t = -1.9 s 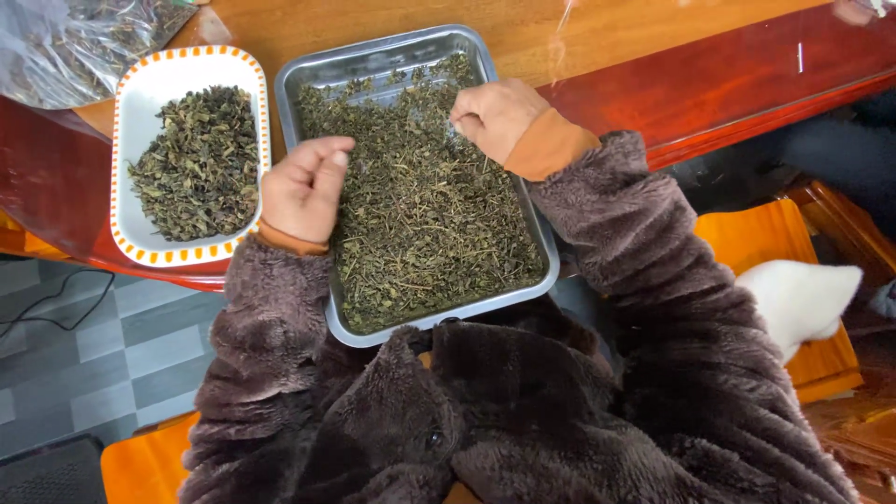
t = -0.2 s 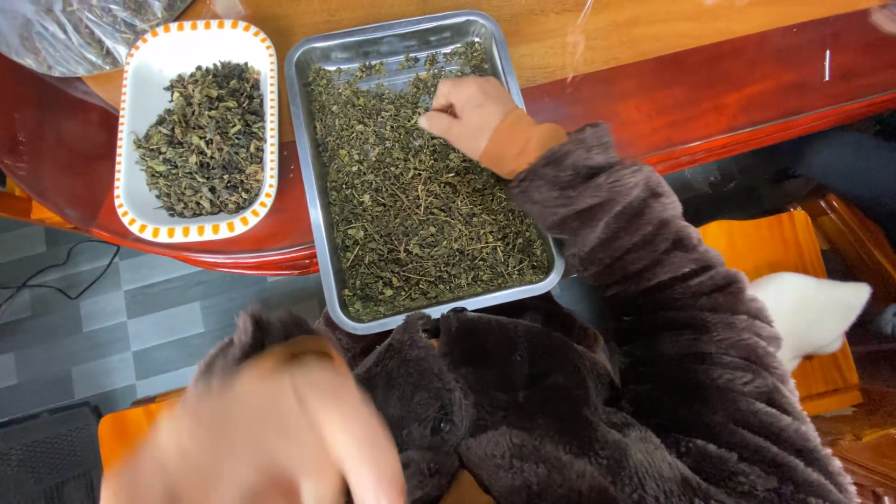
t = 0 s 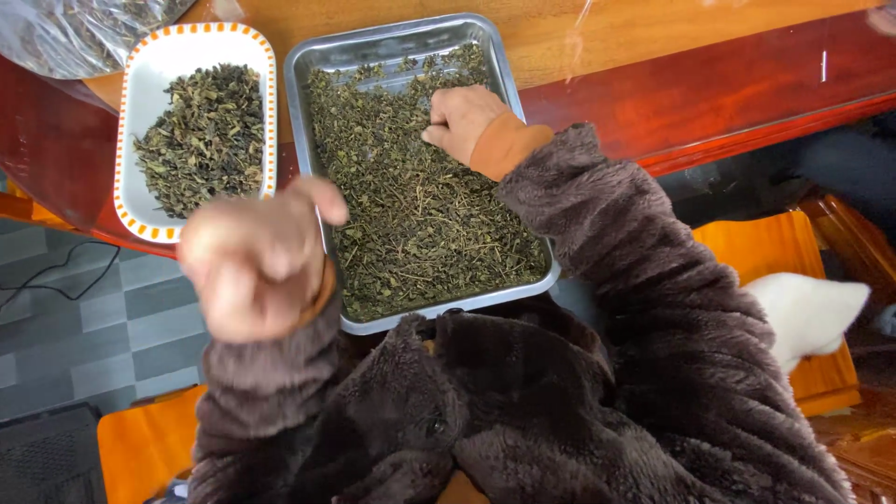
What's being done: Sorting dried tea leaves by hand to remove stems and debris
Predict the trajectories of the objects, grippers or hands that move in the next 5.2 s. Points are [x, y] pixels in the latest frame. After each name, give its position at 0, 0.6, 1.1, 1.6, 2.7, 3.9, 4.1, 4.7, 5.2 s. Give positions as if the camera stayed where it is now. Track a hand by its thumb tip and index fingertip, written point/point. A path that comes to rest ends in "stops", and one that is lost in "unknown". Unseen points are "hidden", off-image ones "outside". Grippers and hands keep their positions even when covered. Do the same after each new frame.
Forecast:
small bunch of dried tea leaves: hidden [473, 114] [473, 116] hidden [466, 133] hidden hidden hidden hidden
left hand: [246, 271]/[274, 277] [309, 141]/[323, 161] [318, 138]/[332, 158] [321, 134]/[336, 148] [324, 135]/[335, 153] [371, 145]/[378, 145] [378, 154]/[381, 149] [377, 177]/[382, 169] [384, 186]/[386, 194]
right hand: [423, 131]/[442, 130] [441, 89]/[451, 94] [454, 98]/[452, 90] [441, 131]/[423, 145] [443, 106]/[445, 110] [429, 177]/[410, 159] [445, 151]/[430, 134] [431, 138]/[435, 142] [439, 164]/[432, 157]

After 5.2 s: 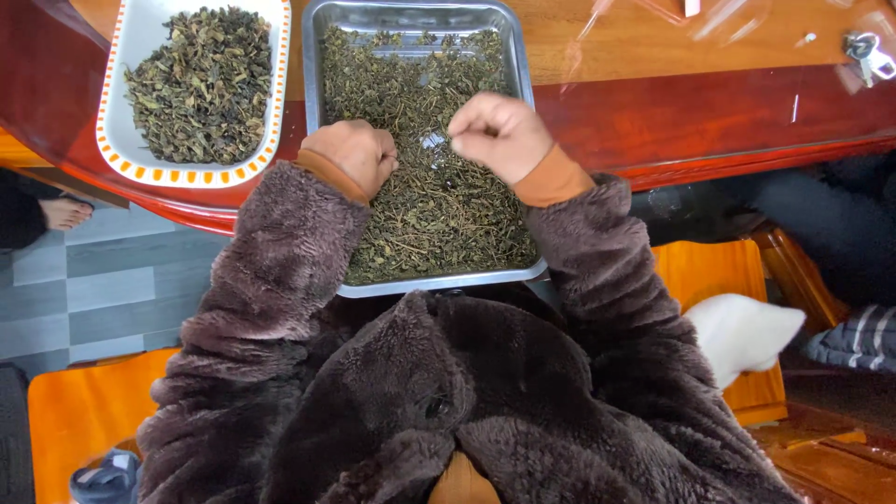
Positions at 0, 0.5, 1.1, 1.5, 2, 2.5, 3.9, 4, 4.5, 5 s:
left hand: [389, 157]/[389, 165] [396, 134]/[389, 140] [393, 142]/[395, 137] [394, 142]/[398, 139] [395, 148]/[402, 142] [454, 204]/[461, 193] [398, 155]/[400, 145] [398, 156]/[401, 143] [399, 118]/[400, 114] [381, 140]/[399, 150]
right hand: [454, 137]/[447, 130] [452, 140]/[450, 152] [440, 213]/[420, 206] [462, 126]/[452, 110] [436, 155]/[439, 162] [466, 111]/[473, 126] [439, 109]/[432, 93] [432, 113]/[430, 95] [435, 94]/[451, 100] [450, 99]/[448, 98]

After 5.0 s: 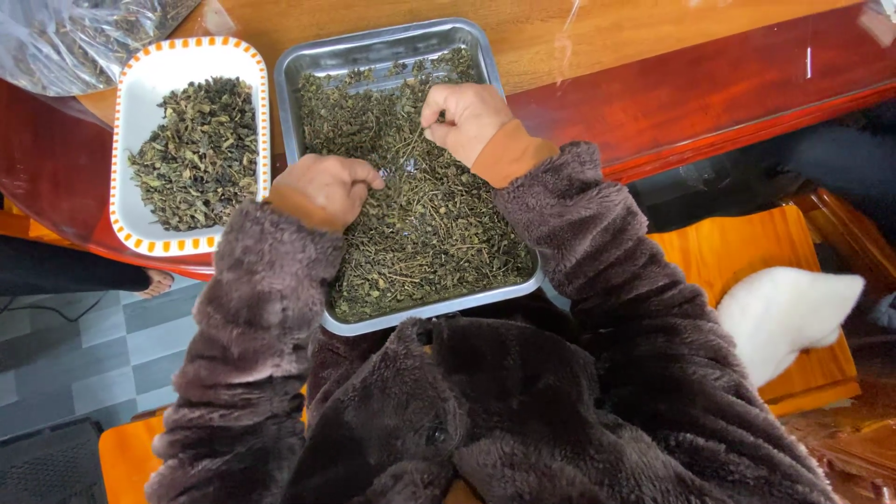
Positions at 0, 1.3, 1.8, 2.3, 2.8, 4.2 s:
left hand: [366, 181]/[387, 187] [385, 200]/[392, 199] [394, 208]/[401, 210] [390, 199]/[394, 206] [361, 178]/[372, 180] [326, 180]/[337, 174]
right hand: [429, 129]/[425, 129] [412, 206]/[410, 204] [416, 207]/[417, 206] [418, 186]/[415, 191] [432, 160]/[429, 168] [398, 216]/[398, 217]

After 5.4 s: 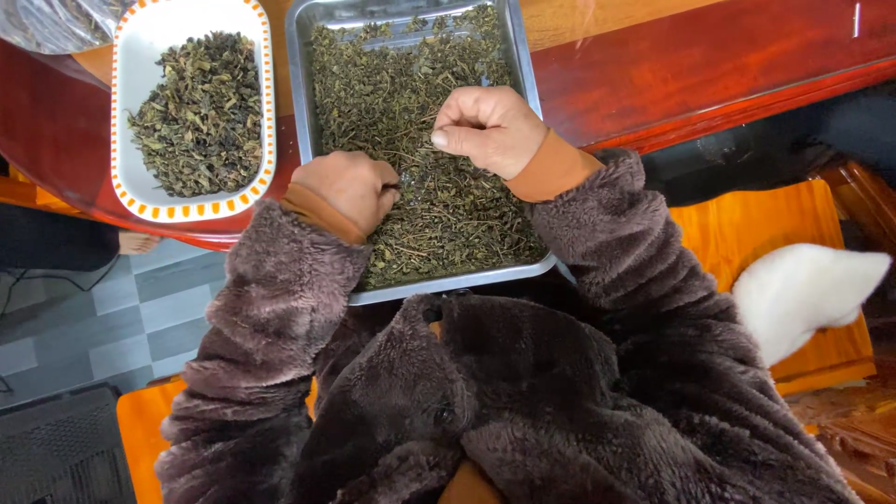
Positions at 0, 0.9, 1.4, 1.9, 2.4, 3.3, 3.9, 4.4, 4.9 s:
small bunch of dried tea leaves: hidden hidden hidden hidden [475, 139] hidden hidden hidden [497, 134]
left hand: [398, 190]/[387, 193] [388, 144]/[396, 150] [322, 111]/[323, 121] [323, 103]/[331, 122] [355, 133]/[363, 120] [413, 174]/[406, 179] [393, 143]/[396, 137] [390, 137]/[391, 134] [347, 122]/[347, 123]
right hand: [432, 136]/[443, 142] [491, 103]/[477, 107] [450, 160]/[440, 165] [411, 170]/[404, 170] [443, 109]/[449, 124] [469, 141]/[472, 150] [457, 148]/[451, 146] [453, 144]/[445, 142] [477, 103]/[475, 111]

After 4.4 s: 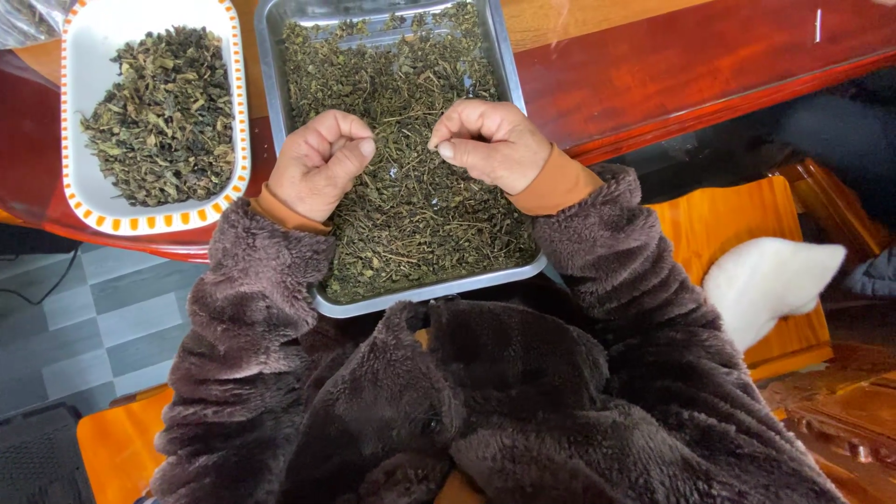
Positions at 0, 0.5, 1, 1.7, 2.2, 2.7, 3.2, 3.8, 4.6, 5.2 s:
metal tray of tea leaves: [400, 147] [400, 147] [400, 147] [400, 147] [400, 147] [400, 147] [400, 147] [400, 147] [395, 111] [392, 117]
small bunch of dried tea leaves: hidden hidden [294, 145] [299, 108] [308, 83] hidden hidden hidden hidden hidden
left hand: [373, 139]/[374, 137] [328, 124]/[328, 126] [300, 117]/[293, 104] [293, 86]/[303, 69] [314, 53]/[325, 37] [387, 68]/[379, 62] [372, 53]/[368, 46] [346, 56]/[344, 54] [355, 76]/[349, 78] [337, 29]/[328, 29]
right hand: [440, 146]/[432, 144] [465, 105]/[462, 113] [372, 112]/[370, 107] [380, 108]/[383, 108] [390, 77]/[386, 70] [392, 67]/[389, 69] [380, 46]/[382, 55] [393, 104]/[395, 103] outside [425, 4]/outside

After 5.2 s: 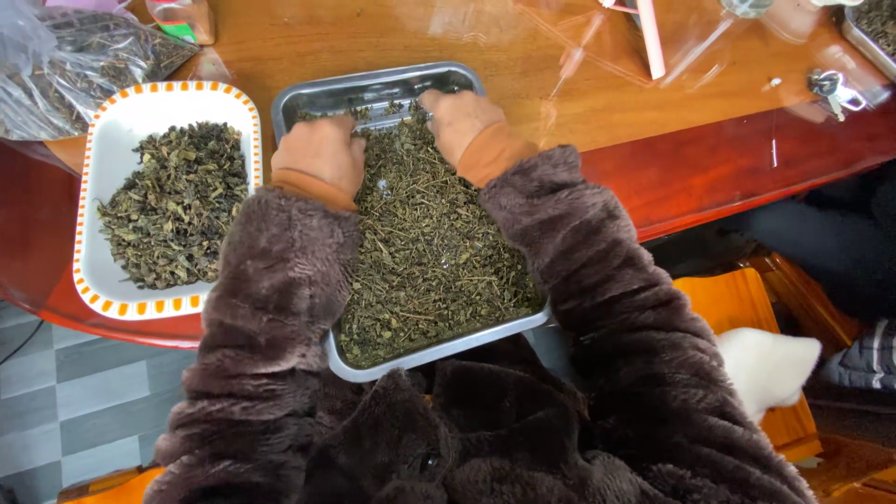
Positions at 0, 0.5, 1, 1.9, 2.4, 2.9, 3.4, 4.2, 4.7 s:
small bunch of dried tea leaves: hidden hidden [458, 124] hidden hidden hidden [461, 145] hidden hidden
left hand: [363, 141]/[354, 140] [353, 155]/[346, 149] [371, 168]/[360, 173] [378, 161]/[380, 151] [364, 157]/[364, 149] [358, 155]/[359, 148] [389, 186]/[386, 170] [366, 151]/[368, 156] [365, 154]/[370, 155]
right hand: [441, 123]/[427, 108] [418, 120]/[418, 116] [444, 101]/[436, 100] [412, 174]/[410, 166] [427, 125]/[427, 124] [426, 136]/[434, 147] [435, 119]/[437, 119] [420, 135]/[412, 136] [411, 146]/[414, 152]

